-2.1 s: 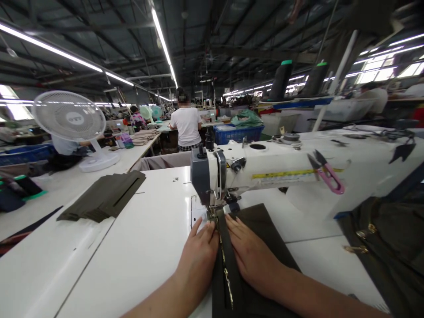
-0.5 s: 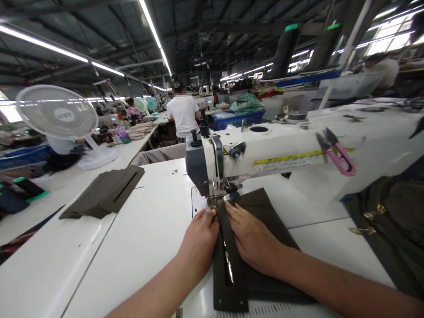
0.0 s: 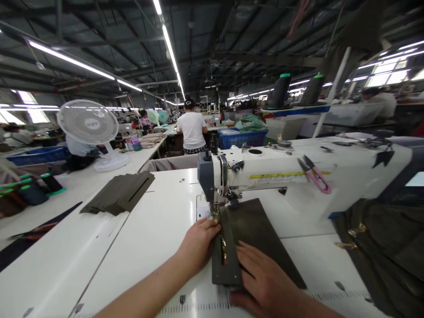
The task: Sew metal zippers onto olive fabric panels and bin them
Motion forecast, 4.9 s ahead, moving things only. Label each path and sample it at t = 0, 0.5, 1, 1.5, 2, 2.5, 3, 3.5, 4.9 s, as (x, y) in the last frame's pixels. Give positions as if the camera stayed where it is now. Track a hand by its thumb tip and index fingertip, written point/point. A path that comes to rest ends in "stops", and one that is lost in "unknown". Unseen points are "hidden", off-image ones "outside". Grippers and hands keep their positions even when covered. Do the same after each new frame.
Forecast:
olive fabric panel with metal zipper: (246, 238) (247, 240) (249, 235) (244, 222) (240, 214) (236, 216) (233, 218) (237, 218) (239, 217)
left hand: (215, 237)/(224, 229) (215, 248)/(224, 241) (220, 247)/(226, 240) (215, 235)/(225, 230) (212, 223)/(221, 224) (212, 228)/(220, 227) (219, 240)/(214, 242) (220, 236)/(220, 243) (221, 243)/(219, 246)
right hand: (232, 283)/(222, 261) (235, 284)/(223, 277) (233, 280)/(223, 275) (228, 252)/(221, 254) (225, 236)/(218, 239) (228, 228)/(225, 229) (225, 215)/(223, 220) (226, 211)/(223, 217) (229, 206)/(228, 208)

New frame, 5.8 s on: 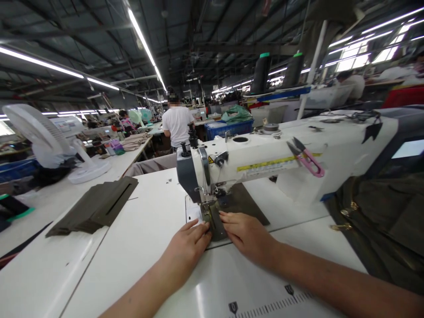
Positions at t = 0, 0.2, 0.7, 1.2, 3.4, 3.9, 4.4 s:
olive fabric panel with metal zipper: (232, 210) (230, 207) (224, 204) (222, 206) (240, 227) (241, 221) (243, 227)
left hand: (206, 242)/(213, 238) (205, 236)/(212, 232) (206, 222)/(208, 220) (204, 221)/(206, 222) (260, 285)/(267, 260) (267, 274)/(276, 250) (205, 227)/(209, 223)
right hand: (227, 229)/(216, 231) (225, 224)/(217, 229) (221, 212)/(218, 218) (221, 211)/(218, 218) unknown

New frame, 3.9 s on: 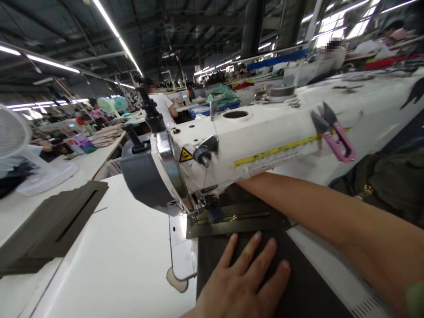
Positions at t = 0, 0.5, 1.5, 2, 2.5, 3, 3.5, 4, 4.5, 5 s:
olive fabric panel with metal zipper: (240, 228) (244, 243) (238, 238) (245, 234) (246, 233) (243, 228) (243, 228) (238, 227) (222, 266) outside
left hand: (281, 304)/(289, 267) (192, 251)/(198, 241) (192, 241)/(197, 236) (197, 242)/(199, 236) (199, 239)/(200, 239) (196, 235)/(198, 236) (196, 231)/(197, 234) (193, 231)/(195, 235) (150, 278)/(159, 279) (213, 305)/(224, 306)

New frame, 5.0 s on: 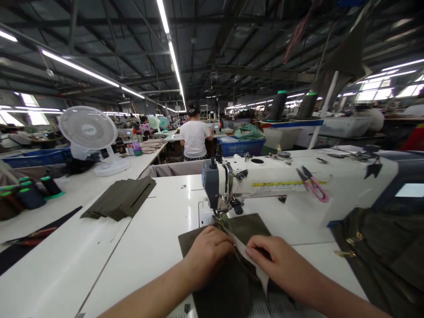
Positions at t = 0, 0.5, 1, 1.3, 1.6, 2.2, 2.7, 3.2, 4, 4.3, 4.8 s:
olive fabric panel with metal zipper: (231, 256) (256, 254) (258, 250) (254, 257) (258, 261) (255, 260) (255, 260) (253, 263) (252, 247) (250, 238) (248, 229)
left hand: (232, 250)/(237, 255) (231, 226)/(237, 229) (221, 253)/(230, 257) (220, 249)/(229, 242) (222, 250)/(228, 242) (221, 247)/(227, 242) (217, 245)/(228, 237) (218, 243)/(228, 238) (221, 249)/(229, 247) (221, 250)/(225, 245) (223, 244)/(225, 248)
right hand: (248, 249)/(251, 264) (203, 317)/(217, 265) unknown

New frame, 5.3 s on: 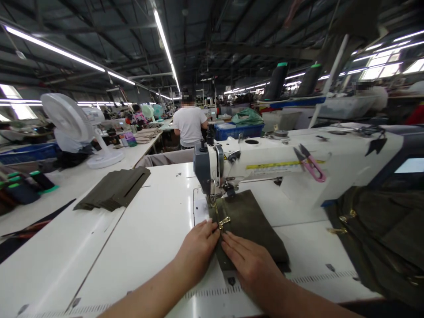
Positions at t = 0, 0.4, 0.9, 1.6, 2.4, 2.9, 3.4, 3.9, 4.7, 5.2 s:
olive fabric panel with metal zipper: (242, 226) (244, 224) (239, 215) (236, 216) (237, 213) (237, 213) (236, 209) (236, 202) stops
left hand: (214, 240)/(223, 233) (216, 234)/(223, 230) (214, 223)/(219, 219) (212, 219)/(219, 215) (214, 216)/(218, 215) (210, 223)/(217, 219) (211, 217)/(217, 213) (206, 217)/(213, 213) (211, 213)/(214, 214) (210, 216)/(216, 216)
right hand: (238, 253)/(221, 245) (232, 245)/(220, 240) (228, 230)/(217, 226) (220, 206)/(224, 207) (220, 203)/(224, 205) (218, 236)/(215, 218) (226, 233)/(214, 213) (222, 219)/(217, 221) (221, 215)/(212, 212) (225, 216)/(215, 212)

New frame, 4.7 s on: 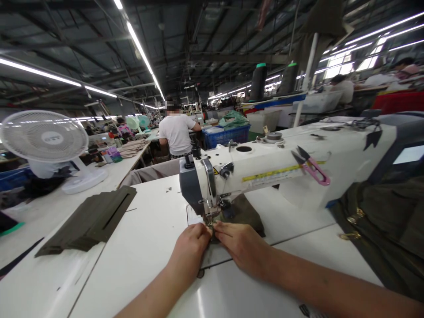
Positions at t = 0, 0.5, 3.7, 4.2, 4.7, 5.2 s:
olive fabric panel with metal zipper: (235, 217) (233, 219) (248, 235) (250, 232) (250, 238) (247, 236)
left hand: (209, 237)/(213, 236) (209, 243)/(215, 240) (284, 307)/(285, 269) (279, 301)/(275, 256) (224, 255)/(231, 255) (210, 236)/(213, 239)

